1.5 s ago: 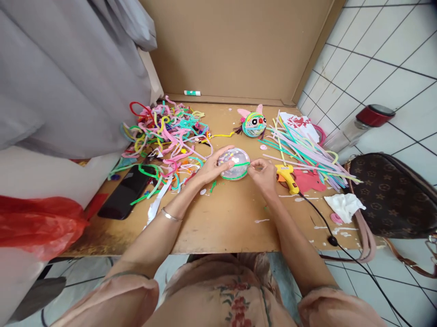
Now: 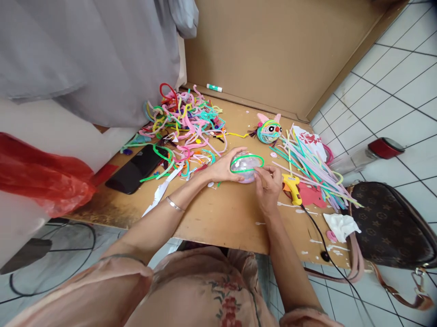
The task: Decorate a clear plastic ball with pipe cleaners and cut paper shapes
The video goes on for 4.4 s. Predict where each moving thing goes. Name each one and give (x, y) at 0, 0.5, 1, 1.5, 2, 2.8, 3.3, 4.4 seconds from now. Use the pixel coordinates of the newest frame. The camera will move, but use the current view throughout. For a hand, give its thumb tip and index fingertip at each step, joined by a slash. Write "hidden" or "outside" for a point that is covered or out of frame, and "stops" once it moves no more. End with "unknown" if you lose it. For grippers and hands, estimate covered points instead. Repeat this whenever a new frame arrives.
left hand: (243, 181)/(247, 149) (243, 181)/(249, 155) (245, 183)/(252, 156) (246, 184)/(254, 157) (240, 178)/(251, 156) (243, 187)/(252, 156) (249, 183)/(256, 160) (245, 182)/(250, 160)
right hand: (257, 174)/(253, 169) (260, 178)/(257, 179) (250, 163)/(244, 160) (253, 163)/(249, 165) (255, 163)/(250, 165) (253, 165)/(247, 168) (255, 165)/(248, 168) (259, 170)/(258, 173)

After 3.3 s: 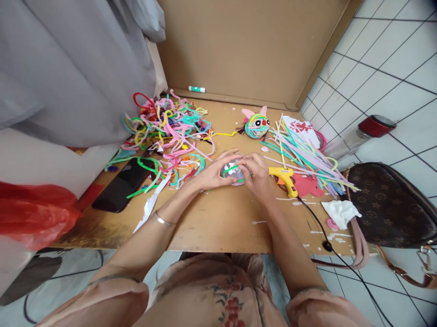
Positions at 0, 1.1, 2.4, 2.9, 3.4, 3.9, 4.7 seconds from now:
green pipe cleaner: (232, 171) (237, 162) (237, 168) (237, 168) (242, 169) (239, 170) (232, 183)
left hand: (239, 182)/(243, 157) (235, 182)/(238, 159) (231, 184)/(238, 160) (231, 186)/(239, 162) (237, 171)/(238, 165) (238, 170)/(231, 167) (234, 170)/(223, 167)
right hand: (242, 164)/(235, 167) (249, 168)/(248, 170) (251, 168)/(249, 168) (251, 168)/(249, 169) (250, 171)/(249, 172) (246, 170)/(246, 171) (242, 170)/(242, 173)

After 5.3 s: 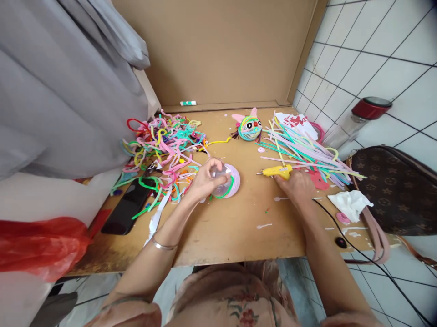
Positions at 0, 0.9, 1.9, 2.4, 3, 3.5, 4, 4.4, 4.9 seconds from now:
yellow hot glue gun: (279, 172) (264, 165) (261, 166) (260, 168) (260, 167) (261, 167) (261, 167) (263, 167) (294, 167)
left hand: (229, 177)/(219, 172) (229, 175)/(226, 176) stops
right hand: (276, 176)/(288, 177) (261, 174)/(269, 167) (259, 176)/(264, 168) (259, 178)/(261, 172) (261, 177)/(264, 172) (261, 178)/(264, 174) (261, 178)/(265, 175) (260, 178)/(264, 178) (288, 172)/(298, 175)

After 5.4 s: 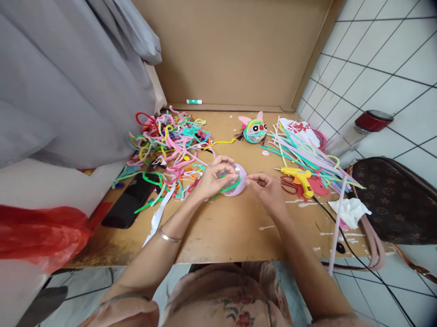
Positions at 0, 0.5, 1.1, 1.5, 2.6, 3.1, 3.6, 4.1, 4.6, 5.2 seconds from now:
green pipe cleaner: (233, 185) (233, 186) (233, 187) (233, 187) (237, 181) (237, 182) (242, 182) (242, 181) (244, 182) (247, 189)
left hand: (238, 176)/(234, 177) (241, 177)/(236, 178) (241, 177)/(236, 178) (241, 177)/(236, 179) (242, 193)/(240, 174) (245, 190)/(240, 177) (244, 181)/(240, 181) (244, 183)/(242, 178) (245, 180)/(243, 180) (252, 179)/(249, 177)
right hand: (245, 181)/(245, 182) (241, 181)/(242, 183) (241, 183)/(241, 185) (241, 182)/(241, 184) (251, 183)/(249, 183) (251, 182)/(250, 183) (250, 181)/(250, 184) (250, 183)/(249, 184) (251, 182)/(250, 184) (252, 184)/(252, 169)

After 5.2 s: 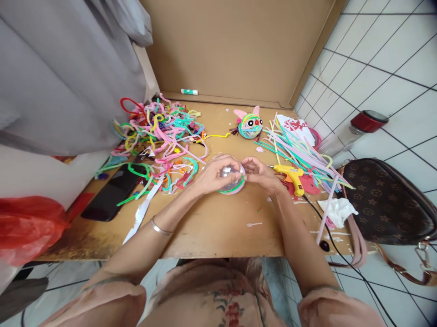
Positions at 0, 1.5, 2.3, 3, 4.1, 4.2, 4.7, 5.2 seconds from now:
clear plastic ball: (231, 177) (231, 176) (228, 163) stops
green pipe cleaner: (236, 185) (232, 174) (228, 159) (229, 157) (229, 165) stops
left hand: (242, 175)/(239, 173) (233, 196)/(233, 165) (220, 177)/(223, 149) (218, 170)/(222, 149) (224, 178)/(223, 149) (225, 178)/(223, 149) (222, 178)/(224, 151) (221, 177)/(225, 152)
right hand: (242, 180)/(244, 165) (246, 179)/(251, 170) (241, 167)/(247, 159) (243, 167)/(248, 160) (243, 172)/(249, 163) stops

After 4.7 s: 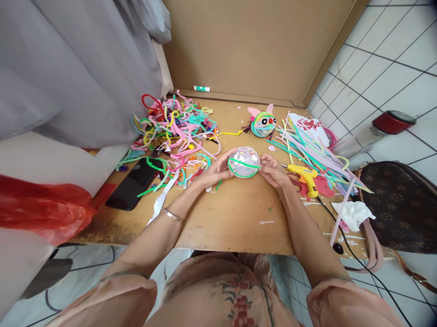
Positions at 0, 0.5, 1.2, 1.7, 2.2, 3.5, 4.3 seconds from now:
left hand: (237, 176)/(238, 149) (235, 174)/(239, 149) (240, 180)/(237, 149) (242, 178)/(235, 152) (242, 178)/(235, 152) (242, 168)/(230, 154) (241, 168)/(229, 155)
right hand: (257, 170)/(263, 160) (257, 170)/(264, 160) (256, 170)/(263, 161) (258, 170)/(263, 168) (257, 168)/(259, 168) (256, 169)/(257, 168) (256, 167)/(262, 161)

